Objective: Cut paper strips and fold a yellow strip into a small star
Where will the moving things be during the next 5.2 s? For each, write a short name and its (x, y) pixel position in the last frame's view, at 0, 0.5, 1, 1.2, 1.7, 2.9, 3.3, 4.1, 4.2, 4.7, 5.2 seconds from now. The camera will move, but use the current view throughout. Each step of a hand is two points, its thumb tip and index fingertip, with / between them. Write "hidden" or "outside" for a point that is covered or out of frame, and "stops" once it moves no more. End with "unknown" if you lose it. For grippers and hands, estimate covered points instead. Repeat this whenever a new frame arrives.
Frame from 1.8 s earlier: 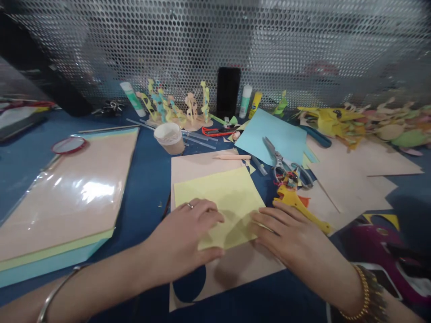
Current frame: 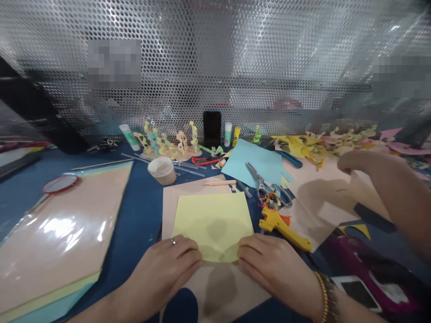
yellow paper sheet: (212, 224) (213, 225) (212, 226) (211, 223) (210, 219) (209, 220) (209, 224) (211, 217) stops
left hand: (200, 260)/(204, 263) (201, 263)/(202, 265) (201, 263)/(201, 265) (198, 258)/(197, 262) (190, 250)/(191, 254) outside/(228, 277) outside/(228, 287) outside/(228, 269) outside/(228, 268) outside/(228, 267) outside/(225, 261)

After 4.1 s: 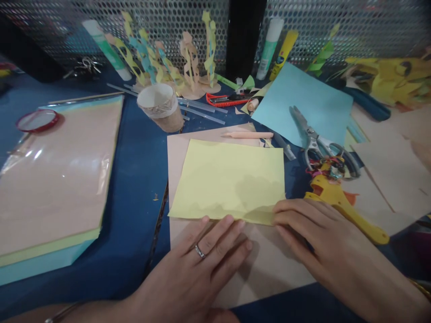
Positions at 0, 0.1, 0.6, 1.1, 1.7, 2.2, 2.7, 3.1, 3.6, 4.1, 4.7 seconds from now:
left hand: (245, 315)/(251, 244) (246, 316)/(252, 243) (230, 317)/(253, 244) (229, 309)/(248, 237) (222, 285)/(234, 234) (212, 278)/(236, 232) (211, 279)/(234, 229) (208, 275)/(234, 228) stops
right hand: (282, 226)/(273, 226) (282, 225)/(272, 226) (288, 232)/(270, 217) (281, 257)/(246, 230) (277, 256)/(245, 230) (281, 255)/(247, 230) (286, 257)/(249, 235) (255, 269)/(243, 232) (244, 277)/(237, 231) (246, 278)/(237, 232) (238, 282)/(234, 229)

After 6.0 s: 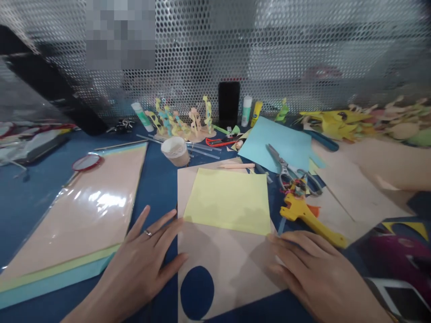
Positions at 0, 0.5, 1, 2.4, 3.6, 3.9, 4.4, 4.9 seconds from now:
yellow paper sheet: (229, 201) (228, 201) (226, 200) (215, 201) (211, 190) (200, 177) (220, 167) (222, 163)
silver scissors with grey handles: (286, 168) (286, 168) (286, 168) (286, 168) (278, 108) (224, 182) (234, 174) (241, 182)
left hand: (185, 252)/(187, 224) (202, 212)/(190, 182) (200, 206)/(188, 177) (204, 209)/(209, 207) (195, 199)/(201, 196) (196, 197)/(198, 191) (213, 191)/(219, 187) (210, 185)/(215, 178)
right hand: (277, 266)/(268, 253) (263, 249)/(266, 251) (252, 229)/(250, 233) (298, 154)/(303, 154) (295, 134)/(299, 127) (244, 195)/(251, 194) (246, 195)/(251, 199) (267, 194)/(242, 218)

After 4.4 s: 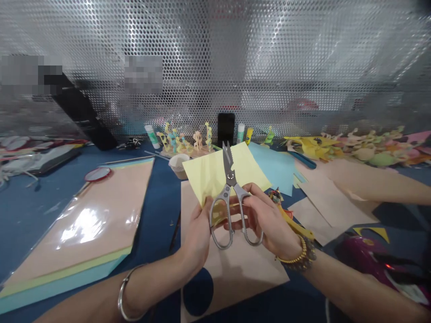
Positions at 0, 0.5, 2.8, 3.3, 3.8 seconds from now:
yellow paper sheet: (221, 178) (222, 174) (220, 181) (212, 184) (198, 187)
silver scissors with grey handles: (232, 181) (236, 185) (293, 195) (277, 198) (280, 197)
left hand: (215, 197)/(219, 194) (213, 191)/(216, 187) (228, 212)/(225, 208) (233, 216)/(229, 239) (227, 209)/(231, 223)
right hand: (241, 198)/(244, 200) (254, 194)/(238, 209) (260, 209)/(263, 206) (243, 223)/(247, 220) (249, 225)/(252, 224)

